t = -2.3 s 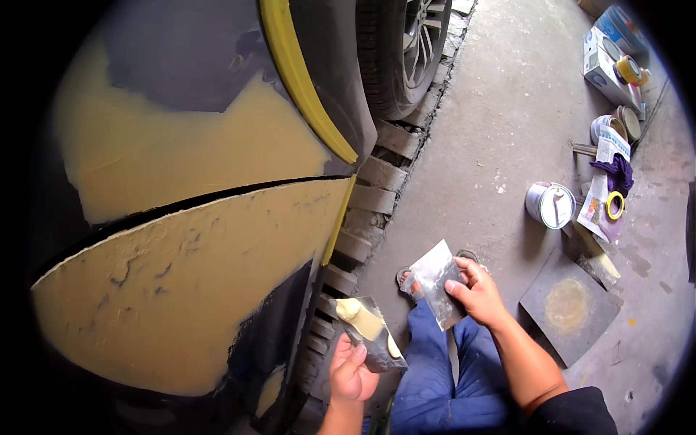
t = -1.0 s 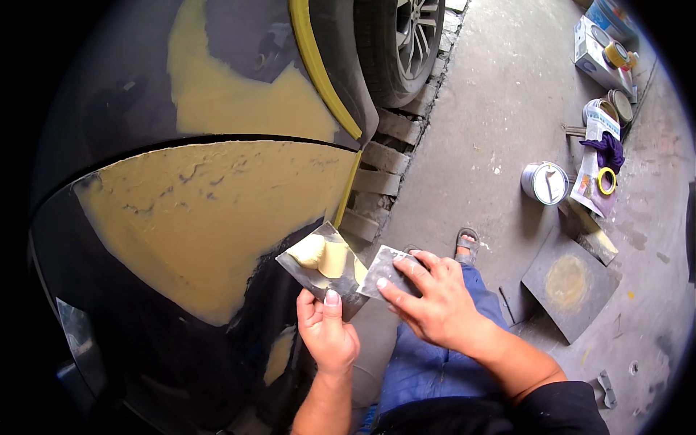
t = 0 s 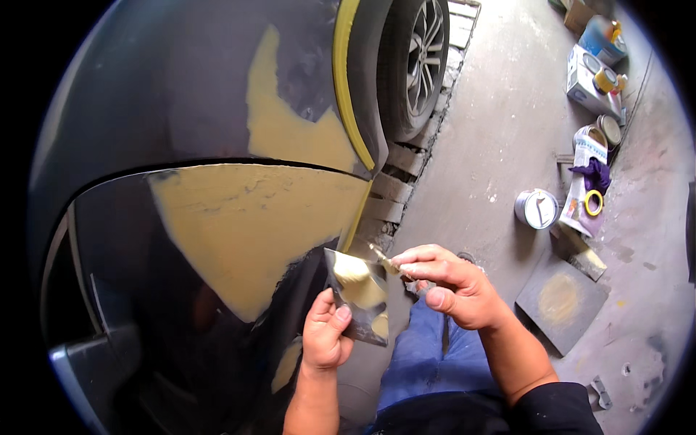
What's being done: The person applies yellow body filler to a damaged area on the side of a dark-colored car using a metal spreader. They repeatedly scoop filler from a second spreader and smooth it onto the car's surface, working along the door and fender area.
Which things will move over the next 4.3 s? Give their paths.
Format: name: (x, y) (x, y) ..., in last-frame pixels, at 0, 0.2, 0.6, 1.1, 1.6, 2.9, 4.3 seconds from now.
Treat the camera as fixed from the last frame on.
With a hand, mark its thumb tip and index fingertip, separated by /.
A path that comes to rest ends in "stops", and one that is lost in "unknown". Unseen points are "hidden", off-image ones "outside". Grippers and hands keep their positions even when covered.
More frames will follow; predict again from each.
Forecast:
rectangular metal spreader: (358, 296) (370, 334) (380, 367) (309, 416) outside (350, 357) (336, 334)
rectangular metal spreader: (391, 264) (392, 315) (446, 321) (490, 386) (425, 424) (358, 183) (257, 177)
lump of yellow body filler: (355, 276) (376, 314) (372, 347) (277, 403) outside (320, 348) (310, 322)
left hand: (345, 311)/(345, 283) (352, 333)/(361, 304) (353, 386)/(346, 356) (334, 434)/(297, 420) outside (356, 385)/(331, 349) (337, 361)/(321, 326)
right hand: (425, 301)/(402, 273) (434, 350)/(404, 327) (477, 345)/(450, 324) (502, 397)/(495, 345) (430, 433)/(437, 400) (385, 193)/(346, 169) (301, 178)/(250, 167)

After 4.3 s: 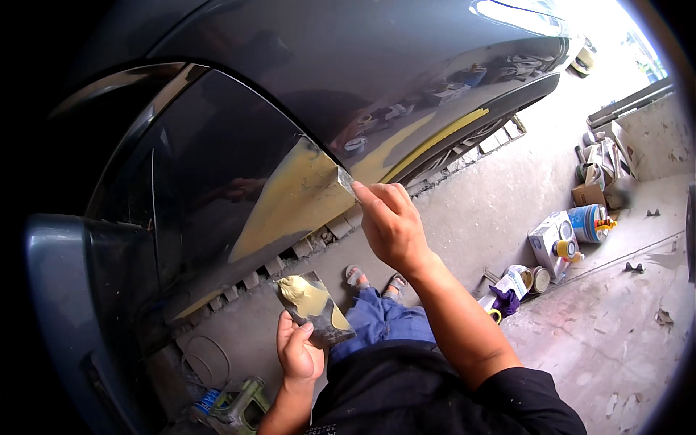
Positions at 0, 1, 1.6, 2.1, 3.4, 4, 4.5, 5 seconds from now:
rectangular metal spreader: (314, 309) (317, 310) (318, 306) (351, 327) (318, 431) (351, 427) (357, 417) (349, 402)
rectangular metal spreader: (350, 187) (357, 190) (397, 290) (428, 294) outside outside (386, 420) (387, 419)
lump of yellow body filler: (299, 291) (303, 293) (302, 283) (326, 304) (323, 415) (359, 425) (361, 404) (315, 386)
left hand: (308, 328)/(304, 298) (313, 328)/(307, 299) (311, 326)/(308, 290) (349, 351)/(338, 312) (317, 432)/(321, 434) (333, 430)/(334, 416) (340, 422)/(339, 405) (342, 411)/(335, 395)
right hand: (372, 209)/(358, 183) (372, 207)/(365, 184) (402, 282)/(392, 256) (436, 289)/(424, 271) outside/(344, 404) outside (419, 415)/(392, 433) (392, 423)/(384, 423)

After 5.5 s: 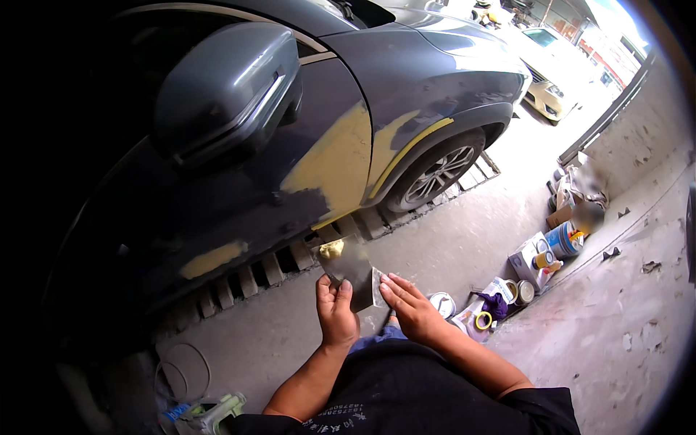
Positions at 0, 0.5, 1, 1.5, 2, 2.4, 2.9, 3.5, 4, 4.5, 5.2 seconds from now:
rectangular metal spreader: (348, 273) (356, 274) (426, 246) (473, 241) (502, 214) (504, 210) (495, 231) (461, 240) (465, 248) (497, 251) (487, 227)
rectangular metal spreader: (378, 287) (433, 257) (470, 259) (491, 272) (516, 252) (514, 239) (511, 248) (611, 271) (566, 313) (524, 265) (488, 251)
lump of yellow body filler: (332, 249) (336, 244) (411, 214) (465, 210) (494, 186) (506, 201) (507, 225) (620, 266) (539, 255) (501, 249) (501, 249)
left hand: (345, 284)/(340, 269) (350, 282)/(347, 267) (420, 253)/(417, 237) (468, 247)/(467, 229) (494, 221)/(496, 202) (499, 226)/(503, 208) (485, 239)/(500, 226) (458, 240)/(462, 231) (462, 247)/(465, 240) (498, 252)/(497, 241) (485, 229)/(486, 218)
right hand: (399, 307)/(382, 287) (432, 269)/(431, 251) (476, 260)/(475, 243) (492, 271)/(483, 265) (522, 246)/(517, 246) (519, 237)/(520, 236) (517, 239)/(514, 239) (614, 273)/(617, 271) (570, 313)/(571, 317) (521, 277)/(526, 271) (489, 276)/(490, 254)

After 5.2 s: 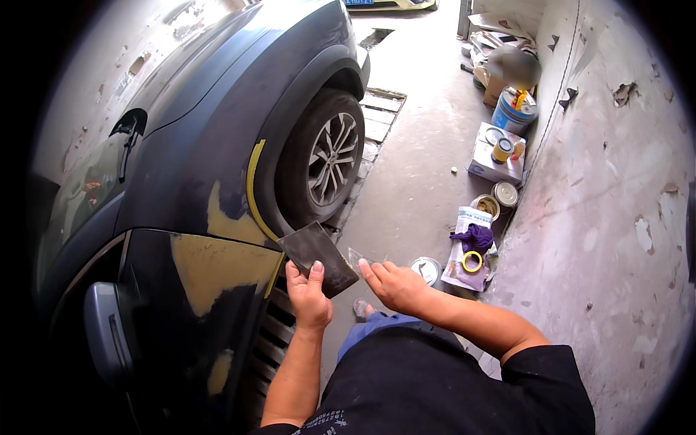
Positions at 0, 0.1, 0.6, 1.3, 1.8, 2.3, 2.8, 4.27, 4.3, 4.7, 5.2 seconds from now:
rectangular metal spreader: (319, 259) (319, 260) (335, 283) (292, 323) (271, 343) (255, 352) (259, 346) (258, 338) (261, 333) (271, 321) (265, 307)
rectangular metal spreader: (358, 262) (355, 269) (377, 261) (369, 300) (291, 373) (283, 396) (289, 389) (296, 360) (297, 357) (307, 349) (296, 332)
left hand: (317, 264)/(310, 251) (318, 265)/(310, 250) (330, 280)/(326, 262) (283, 322)/(292, 303) (261, 344)/(280, 343) (245, 354)/(264, 353) (244, 345)/(264, 342) (254, 361)/(232, 348) (251, 363)/(230, 349) (249, 355)/(250, 350) (260, 356)/(262, 344)
right hand: (378, 286)/(361, 265) (378, 280)/(363, 258) (375, 251)/(376, 258) (366, 295)/(367, 275) (284, 365)/(278, 358) (274, 391)/(267, 381) (283, 386)/(272, 380) (285, 349)/(290, 343) (285, 347)/(291, 341) (293, 336)/(301, 333) (288, 325)/(293, 320)

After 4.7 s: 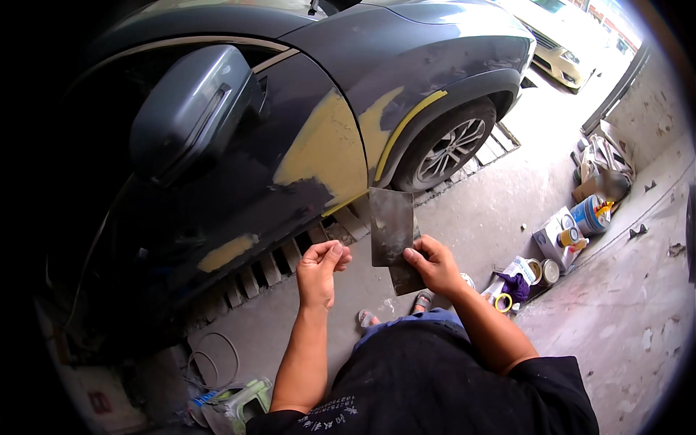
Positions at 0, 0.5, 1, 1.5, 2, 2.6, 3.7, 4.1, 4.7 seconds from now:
rectangular metal spreader: (391, 227) (396, 211) (384, 198) (396, 196) (353, 242) (342, 245) (336, 243) (336, 237) (320, 228)
rectangular metal spreader: (408, 274) (407, 252) (394, 229) (410, 227) (386, 276) (380, 289) (372, 297) (373, 278) (352, 283)
left hand: (336, 246)/(338, 243) (347, 254)/(355, 244) (394, 270)/(397, 253) (369, 277)/(369, 265) (346, 264)/(347, 259) (326, 269)/(344, 243) (331, 255)/(345, 242) (348, 266)/(345, 254) (295, 258)/(320, 227)
right hand: (407, 253)/(411, 256) (407, 241)/(413, 240) (392, 230)/(397, 228) (409, 219)/(414, 220) (379, 261)/(386, 262) (368, 276)/(358, 267) (369, 283)/(359, 269) (368, 262)/(356, 249) (351, 262)/(338, 250)

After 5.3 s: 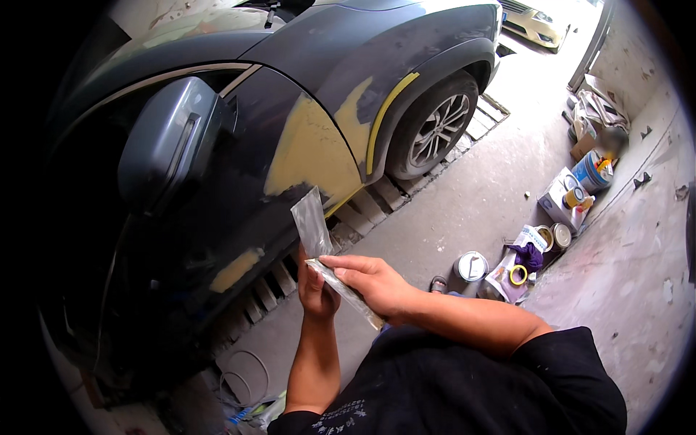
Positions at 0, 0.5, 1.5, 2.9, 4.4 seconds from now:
rectangular metal spreader: (312, 226) (308, 226) (275, 232) (293, 219) (330, 236)
rectangular metal spreader: (345, 294) (342, 298) (336, 282) (344, 256) (342, 239)
left hand: (309, 271)/(309, 230) (305, 277)/(299, 231) (280, 262)/(280, 232) (292, 247)/(294, 220) (320, 260)/(326, 234)
right hand: (337, 272)/(320, 262) (331, 275)/(314, 262) (330, 259)/(315, 246) (345, 234)/(331, 219) (339, 215)/(326, 200)

